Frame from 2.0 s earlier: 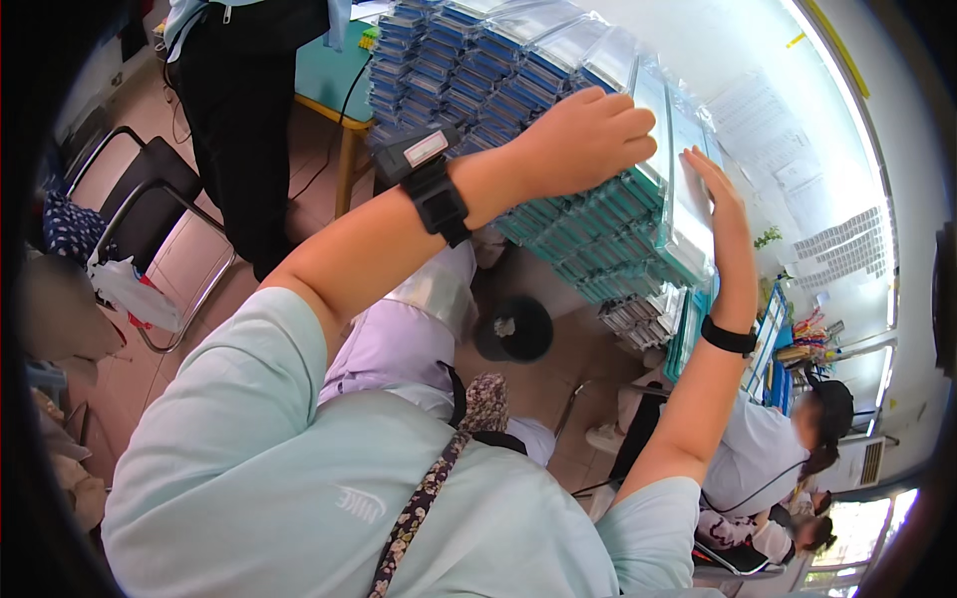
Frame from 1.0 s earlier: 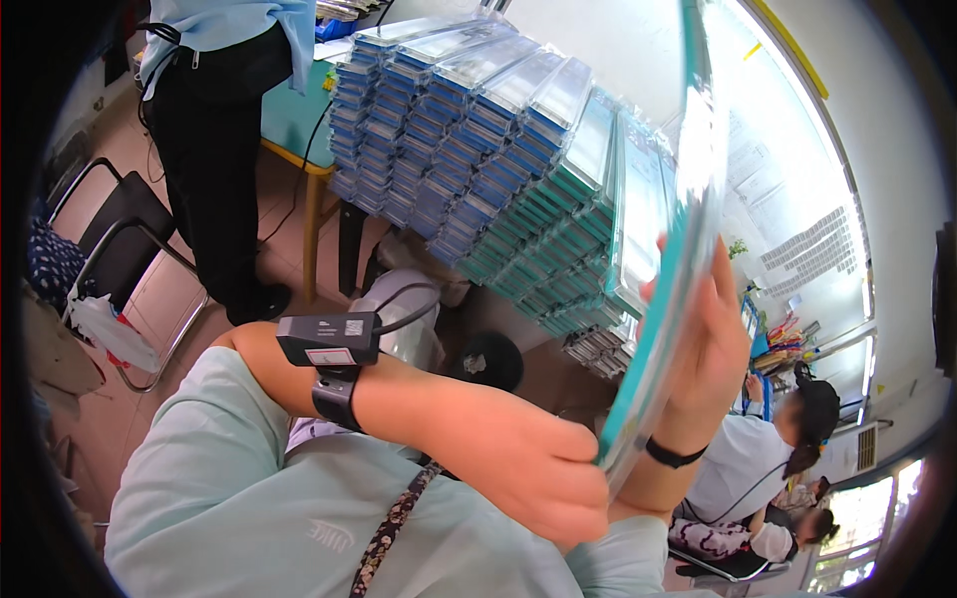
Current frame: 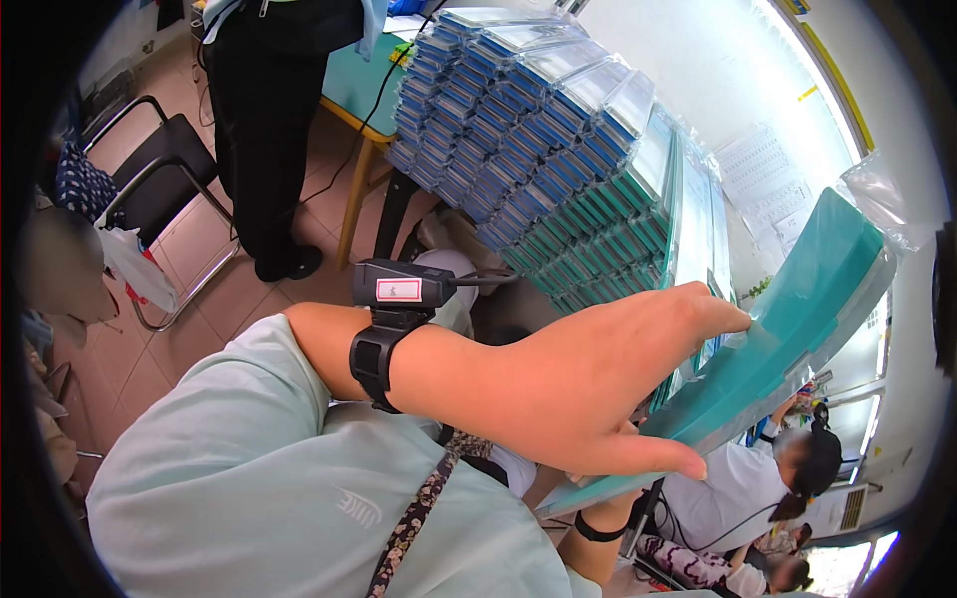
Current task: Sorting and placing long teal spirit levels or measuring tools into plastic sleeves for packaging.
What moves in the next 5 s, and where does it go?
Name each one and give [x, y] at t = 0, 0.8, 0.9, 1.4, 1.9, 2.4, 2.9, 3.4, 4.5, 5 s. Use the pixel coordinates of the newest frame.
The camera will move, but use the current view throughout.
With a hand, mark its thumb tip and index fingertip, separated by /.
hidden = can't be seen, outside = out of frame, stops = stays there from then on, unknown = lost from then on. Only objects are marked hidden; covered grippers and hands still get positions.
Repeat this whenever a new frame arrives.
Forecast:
long teal tool pack in clear sleeve: [763, 351] [713, 241] [704, 229] [666, 254] [683, 205] [700, 168] [676, 150] [666, 146] [661, 200] [660, 201]
long teal tool pack in clear sleeve: [691, 224] hidden hidden hidden [693, 271] [706, 237] [705, 213] [700, 190] [707, 213] [707, 213]
left hand: [683, 472]/[737, 325] [667, 400]/[672, 389] [662, 373]/[668, 362] [658, 259]/[706, 248] [640, 211]/[696, 201] [683, 192]/[717, 175] [670, 179]/[688, 161] [659, 182]/[647, 138] [622, 255]/[620, 203] [674, 201]/[634, 214]
right hand: [614, 466]/[602, 424] [747, 213]/[721, 199] [730, 185]/[705, 178] [729, 200]/[704, 191] [666, 296]/[693, 255] [681, 258]/[701, 237] [688, 232]/[709, 229] [673, 221]/[690, 210] [643, 304]/[691, 292] [689, 274]/[667, 260]

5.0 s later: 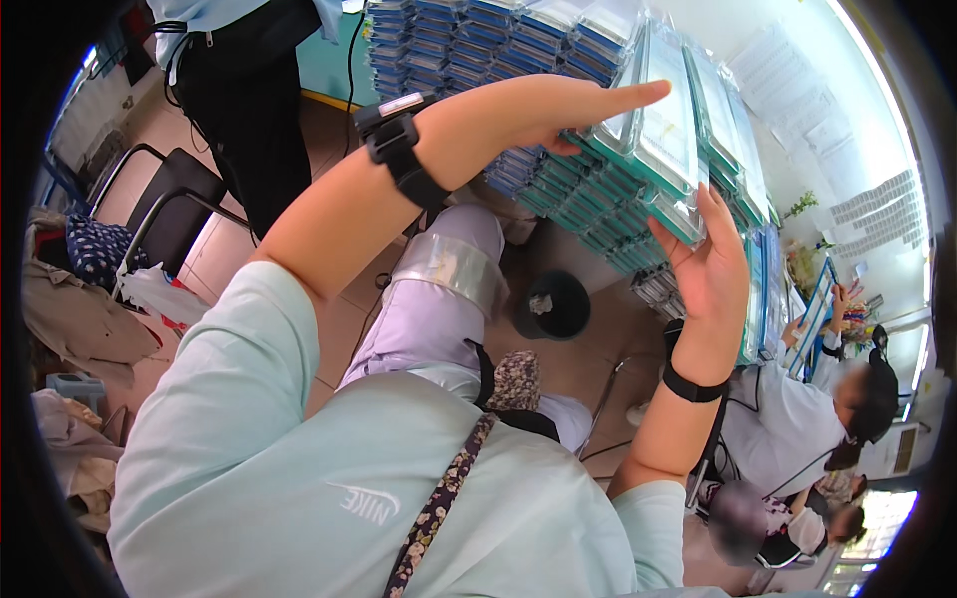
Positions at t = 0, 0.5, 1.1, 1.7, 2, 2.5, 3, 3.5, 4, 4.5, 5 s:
long teal tool pack in clear sleeve: [662, 108] [653, 101] [660, 95] [765, 157] [837, 372] [825, 433] [808, 434] [798, 417] [783, 318] [651, 184] [618, 185]
long teal tool pack in clear sleeve: [680, 187] [680, 188] [693, 202] [687, 159] stops
left hand: [675, 103]/[638, 128] [659, 103]/[647, 123] [653, 90]/[666, 118] [555, 313]/[570, 214] [528, 373]/[548, 313] [511, 357]/[526, 309] [503, 353]/[516, 308] [505, 358]/[507, 303] [510, 373]/[506, 313] [609, 272]/[588, 244] [626, 136]/[630, 192]
right hand: [712, 186]/[686, 174] [691, 171]/[676, 158] [700, 175]/[678, 161] [877, 311]/[834, 208] [871, 469]/[910, 291] [777, 503]/[875, 347] [751, 515]/[874, 354] [744, 501]/[868, 328] [791, 410]/[794, 238] [655, 185]/[663, 143] [714, 142]/[642, 115]

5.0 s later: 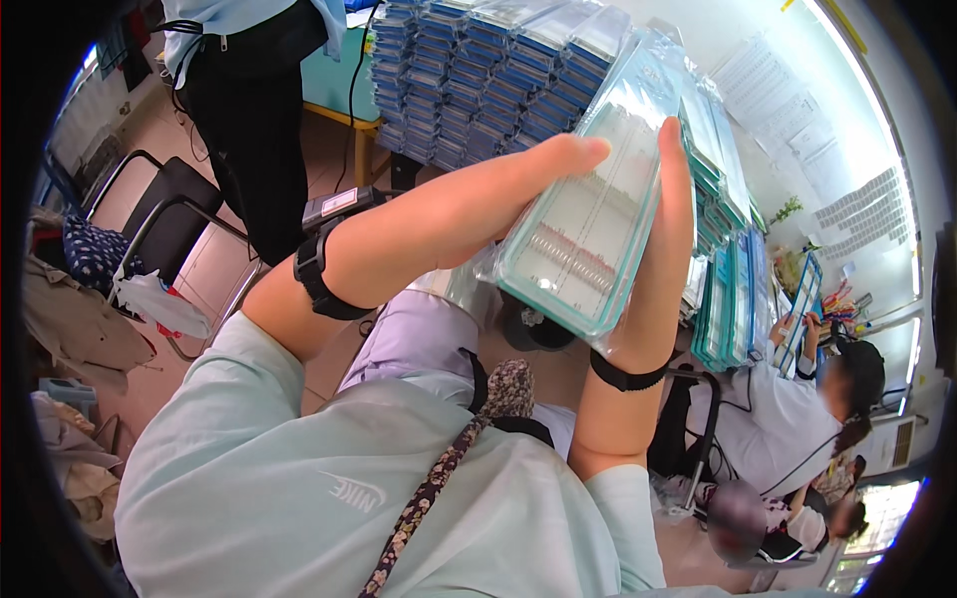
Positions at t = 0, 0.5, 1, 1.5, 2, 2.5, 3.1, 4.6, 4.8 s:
long teal tool pack in clear sleeve: [606, 187] [653, 137] [637, 124] [635, 112] [631, 102] [640, 95] [642, 86] [643, 77] [643, 77]
long teal tool pack in clear sleeve: [670, 166] [670, 166] [670, 166] [670, 166] [663, 168] [671, 141] [668, 140] hidden hidden
left hand: [612, 141]/[617, 195] [626, 90]/[644, 131] [627, 78]/[653, 140] [633, 92]/[624, 121] [631, 86]/[623, 116] [623, 147]/[578, 92] [622, 138]/[607, 81] [578, 250]/[587, 303] [581, 283]/[589, 306]
right hand: [691, 145]/[627, 125] [740, 202]/[680, 144] [709, 271]/[682, 202] [660, 249]/[710, 239] [648, 227]/[682, 206] [660, 198]/[693, 175] [662, 174]/[715, 137] [556, 302]/[565, 284] [567, 313]/[571, 304]

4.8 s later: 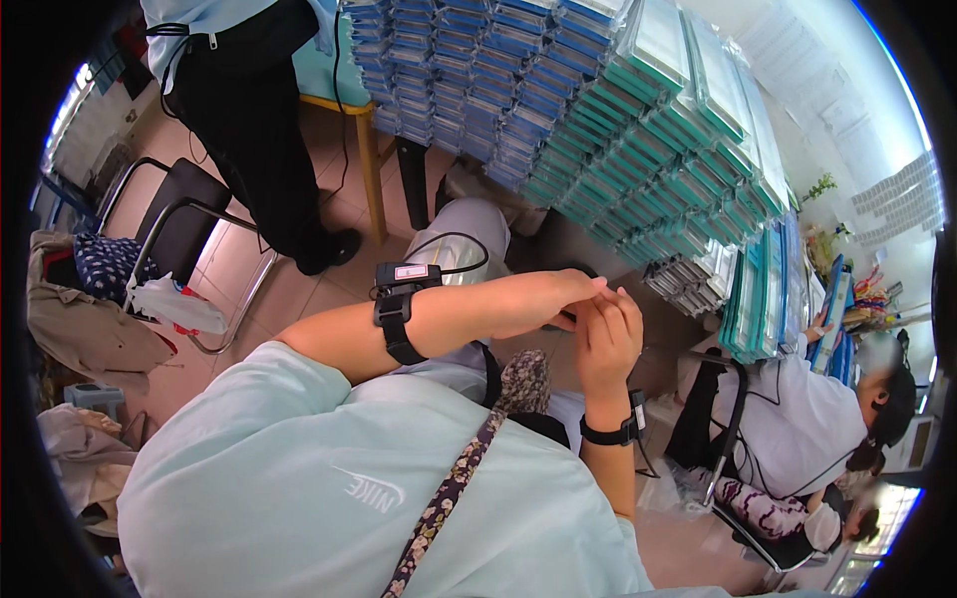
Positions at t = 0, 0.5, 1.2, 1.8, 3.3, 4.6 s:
bundle of clear plastic sleeves: [456, 272] [456, 272] [479, 272] [485, 268] [480, 262] [476, 263]
left hand: [596, 275]/[607, 298] [537, 248]/[538, 236] [468, 301]/[486, 246] [484, 295]/[495, 245] [485, 301]/[495, 248] [463, 296]/[487, 237]
right hand: [582, 306]/[585, 297] [590, 307]/[595, 311] [600, 303]/[608, 304] [597, 284]/[604, 284] [584, 296]/[597, 286] [507, 291]/[515, 290]

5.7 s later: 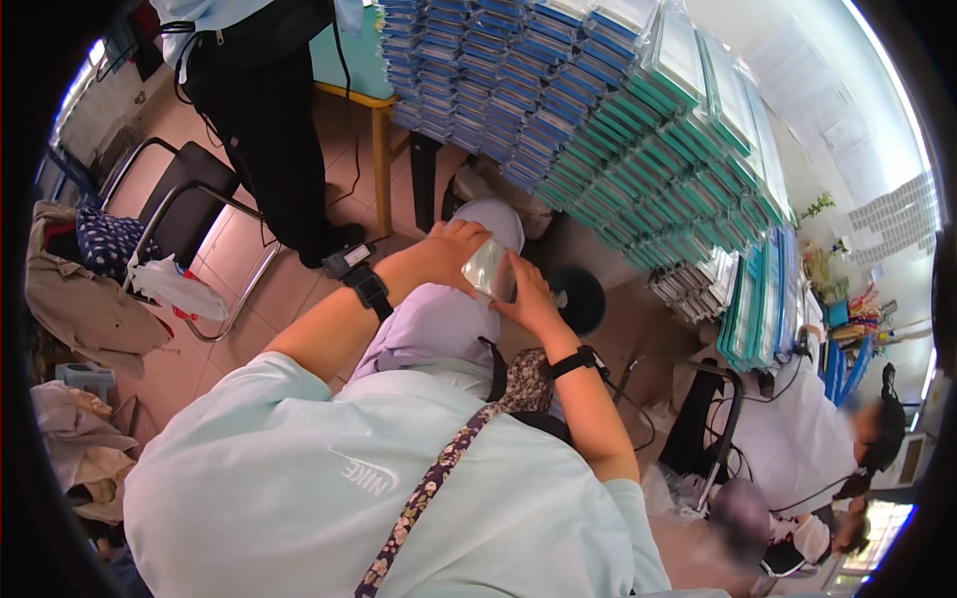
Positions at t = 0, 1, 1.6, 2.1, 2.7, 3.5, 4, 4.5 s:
long teal tool pack in clear sleeve: [676, 52] [676, 52] [676, 52] [676, 52] [676, 52] [675, 34] [689, 30] outside
long teal tool pack in clear sleeve: [728, 93] [728, 93] [728, 93] [728, 93] [728, 93] [725, 70] [744, 89] outside
left hand: [468, 296]/[489, 235] [483, 297]/[495, 243] [478, 297]/[491, 234] [473, 297]/[488, 233] [524, 206]/[535, 159] [673, 131]/[692, 77] [691, 91]/[717, 87] outside
right hand: [496, 307]/[512, 251] [516, 298]/[512, 257] [525, 309]/[533, 299] [529, 319]/[534, 306] [769, 203]/[788, 189] [711, 155]/[732, 113] [757, 139]/[772, 107] [701, 51]/[709, 12]

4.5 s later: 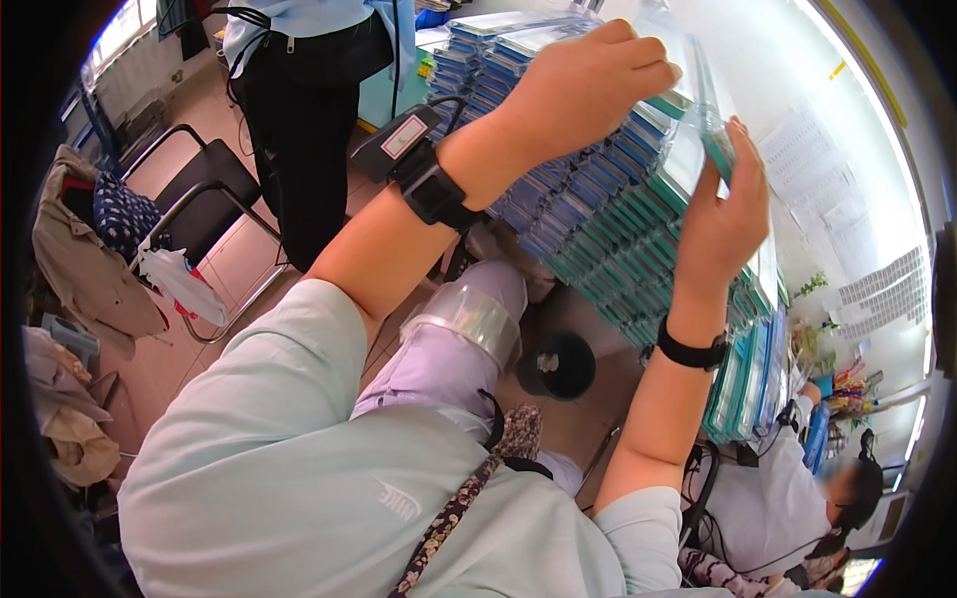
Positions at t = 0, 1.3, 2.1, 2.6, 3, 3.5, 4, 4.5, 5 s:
long teal tool pack in clear sleeve: [655, 52] [532, 50] [551, 57] stops
long teal tool pack in clear sleeve: [710, 105] [602, 71] [610, 90] stops
long teal tool pack in clear sleeve: hidden [717, 184] [743, 202] [731, 254] [714, 281] [723, 496] [706, 536] [711, 530] [717, 503]
left hand: [629, 85]/[675, 78] [545, 76]/[571, 57] [640, 268]/[667, 256] [680, 231]/[681, 271] [680, 361]/[731, 320] [495, 430]/[554, 426] [471, 468]/[526, 450] [498, 462]/[533, 454] [513, 465]/[552, 446]
right hand: [715, 159]/[730, 124] [581, 95]/[594, 74] [685, 249]/[719, 206] [714, 312]/[742, 298] [577, 428]/[637, 411] [780, 563]/[798, 481] [788, 547]/[791, 520] [793, 529]/[784, 508] [798, 529]/[789, 495]

